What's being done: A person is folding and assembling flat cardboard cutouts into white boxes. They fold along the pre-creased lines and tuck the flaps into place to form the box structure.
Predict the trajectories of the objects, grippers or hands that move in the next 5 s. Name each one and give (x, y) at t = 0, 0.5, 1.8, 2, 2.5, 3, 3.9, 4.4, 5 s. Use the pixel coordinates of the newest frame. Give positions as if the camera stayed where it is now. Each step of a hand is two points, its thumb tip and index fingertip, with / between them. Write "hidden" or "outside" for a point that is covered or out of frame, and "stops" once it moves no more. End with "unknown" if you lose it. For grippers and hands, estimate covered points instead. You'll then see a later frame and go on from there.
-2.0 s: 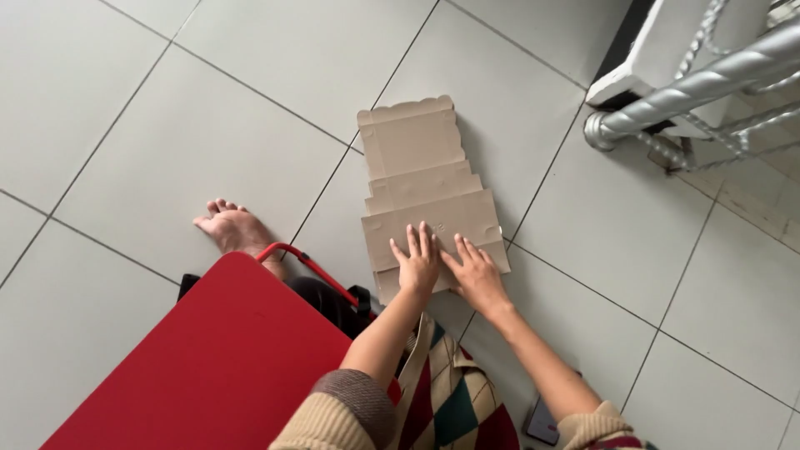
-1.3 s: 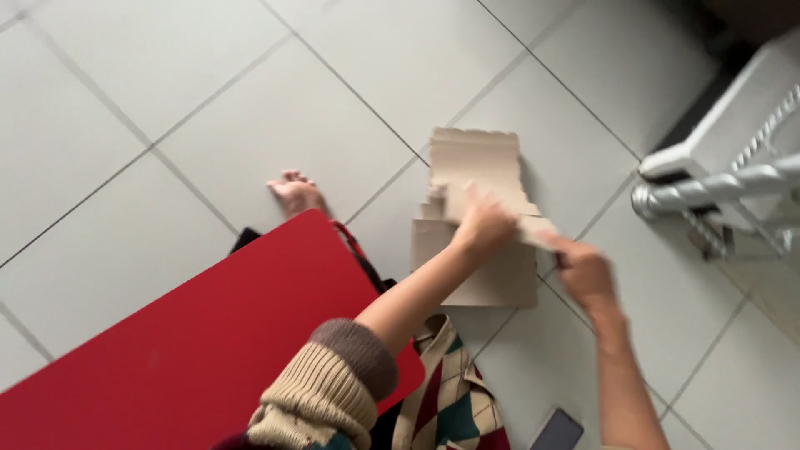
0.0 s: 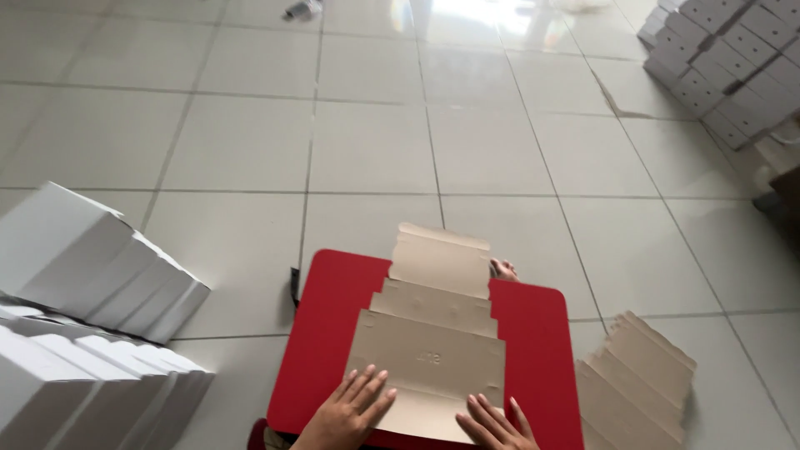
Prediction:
white and brown cardboard box cutout: (431, 328) (407, 319) (392, 317) (393, 317) (402, 320) (409, 319) stops
left hand: (376, 409)/(393, 392) (393, 386)/(396, 378) (416, 374)/(421, 339) (389, 395)/(386, 343) (349, 403)/(360, 369) (361, 413)/(370, 401) (405, 424)/(410, 391) (427, 408)/(425, 369) (370, 423)/(383, 388)
right hand: outside/(459, 413) (448, 398)/(439, 395) (418, 372)/(432, 329) (447, 374)/(470, 327) (461, 395)/(467, 366) (480, 413)/(476, 395) (436, 402)/(429, 380) (414, 405)/(416, 381) (466, 395)/(455, 387)

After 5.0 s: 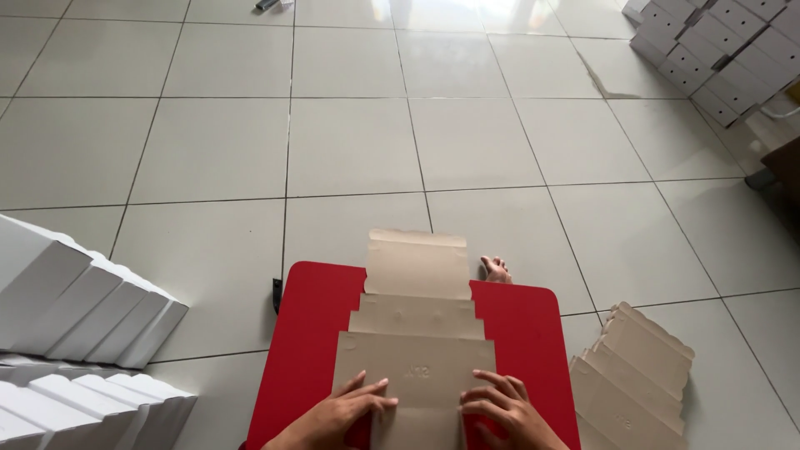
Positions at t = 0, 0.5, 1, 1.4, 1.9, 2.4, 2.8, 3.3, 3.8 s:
white and brown cardboard box cutout: (416, 335) (417, 339) (430, 341) (423, 344) (422, 343) (421, 343) (424, 344) (436, 345) (426, 363)
left hand: (374, 448)/(389, 410) (358, 425)/(357, 397) (377, 363)/(364, 340) (380, 366)/(351, 328) (427, 397)/(428, 353) (414, 395)/(430, 359) (365, 388)/(356, 345) (352, 377)/(341, 329) (320, 398)/(342, 405)
right hand: (476, 419)/(464, 411) (487, 420)/(490, 415) (492, 369)/(507, 329) (474, 374)/(509, 339) (448, 384)/(461, 346) (436, 386)/(442, 348) (469, 386)/(488, 353) (506, 392)/(538, 362) (536, 404)/(548, 373)

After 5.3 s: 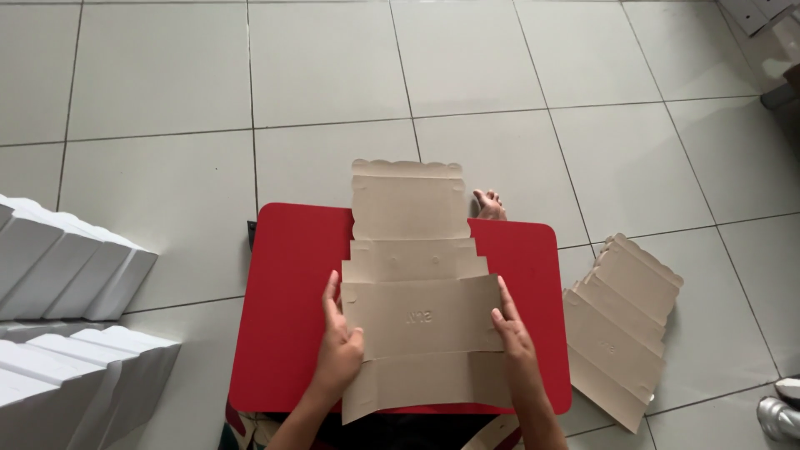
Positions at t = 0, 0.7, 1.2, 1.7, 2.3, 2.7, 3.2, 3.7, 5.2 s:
white and brown cardboard box cutout: (416, 283) (411, 278) (413, 281) (414, 283) (413, 297) (413, 299) (412, 301) (412, 304) (403, 248)
left hand: (358, 334)/(333, 274) (449, 330)/(414, 274) (424, 311)/(397, 274) (371, 273)/(346, 245) (410, 272)/(387, 249) (400, 280)/(390, 242) (331, 281)/(368, 271) (357, 293)/(355, 291) (359, 284)/(329, 262)
right hand: (495, 314)/(501, 280) (427, 341)/(436, 286) (461, 328)/(445, 291) (457, 268)/(472, 254) (426, 276)/(443, 271) (421, 280)/(439, 262) (489, 281)/(462, 271) (475, 297)/(460, 290) (486, 292)/(479, 290)

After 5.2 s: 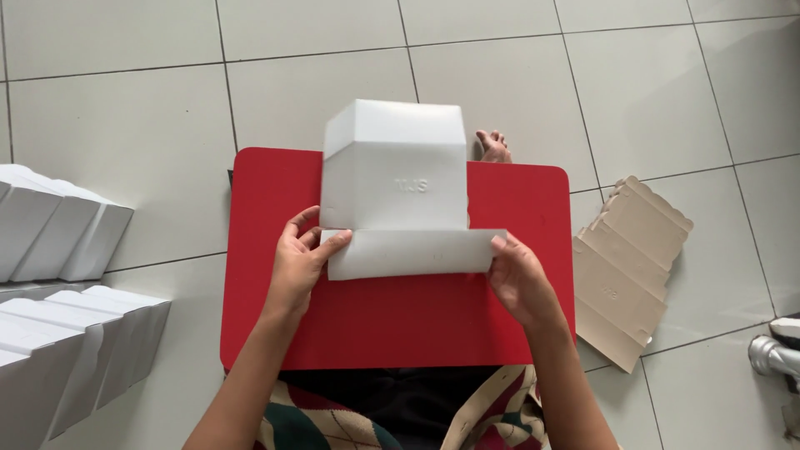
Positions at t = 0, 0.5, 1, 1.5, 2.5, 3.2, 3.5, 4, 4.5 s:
white and brown cardboard box cutout: (400, 194) (408, 202) (403, 201) (399, 205) (412, 200) (403, 290) (408, 288) (408, 297) (404, 302)
left hand: (352, 235)/(319, 211) (352, 242)/(310, 222) (407, 248)/(401, 212) (405, 248)/(398, 210) (371, 280)/(357, 227) (318, 234)/(328, 218) (384, 206)/(380, 160) (399, 226)/(387, 183) (397, 186)/(402, 156)
right hand: (493, 240)/(484, 238) (479, 231)/(523, 218) (466, 234)/(495, 210) (409, 256)/(423, 224) (491, 185)/(536, 162) (520, 298)/(499, 311) (474, 229)/(480, 179) (473, 204)/(492, 165) (450, 199)/(454, 154)

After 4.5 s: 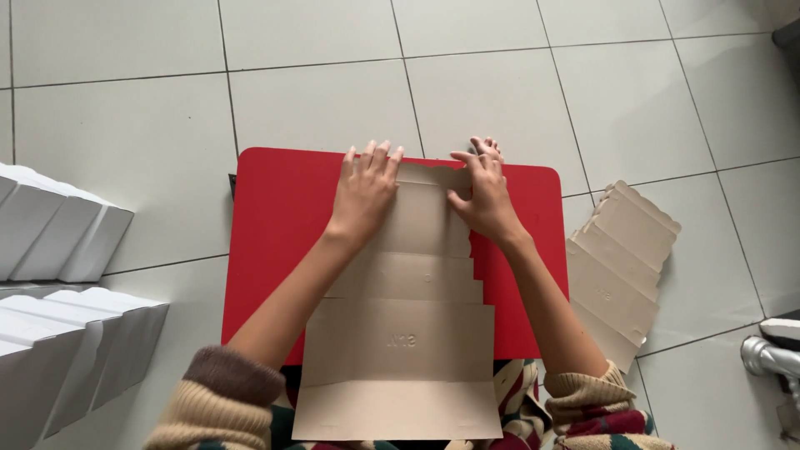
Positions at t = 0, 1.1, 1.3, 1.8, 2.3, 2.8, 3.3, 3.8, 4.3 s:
left hand: (394, 186)/(399, 157) (364, 210)/(365, 181) (352, 199)/(353, 183) (358, 171)/(356, 143) (386, 173)/(393, 147) (358, 211)/(350, 178) (361, 212)/(364, 181) (389, 218)/(396, 188) (359, 213)/(347, 195)
right hand: (446, 196)/(450, 152) (446, 218)/(449, 186) (457, 201)/(457, 188) (456, 172)/(459, 151) (451, 169)/(449, 147) (463, 209)/(468, 189) (457, 212)/(468, 204) (423, 211)/(435, 210) (466, 225)/(471, 218)

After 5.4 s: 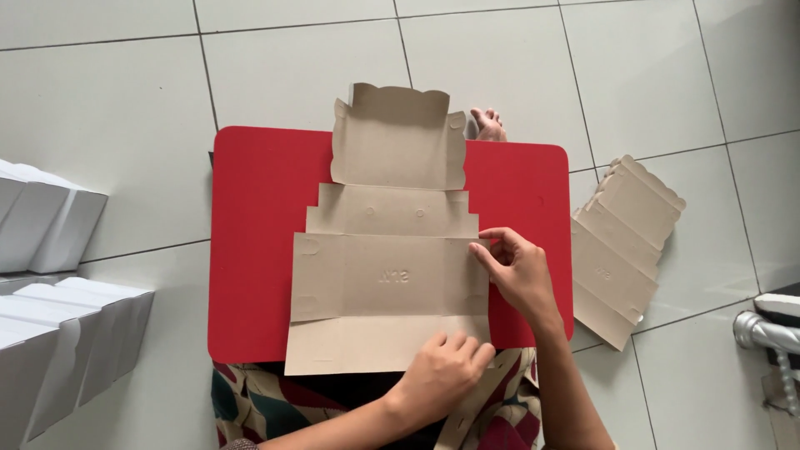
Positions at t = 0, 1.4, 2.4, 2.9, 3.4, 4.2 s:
white and brown cardboard box cutout: (394, 235) (371, 191) (370, 216) (376, 194) (388, 190) (385, 193)
left hand: (470, 362)/(473, 361) (412, 273)/(423, 242) (430, 243)/(429, 243) (427, 228)/(422, 242) (436, 230)/(431, 225) (441, 234)/(438, 229)
right hand: (472, 247)/(477, 245) (440, 250)/(445, 255) (461, 266)/(457, 269) (471, 255)/(477, 247) (459, 242)/(462, 247) (461, 231)/(463, 242)

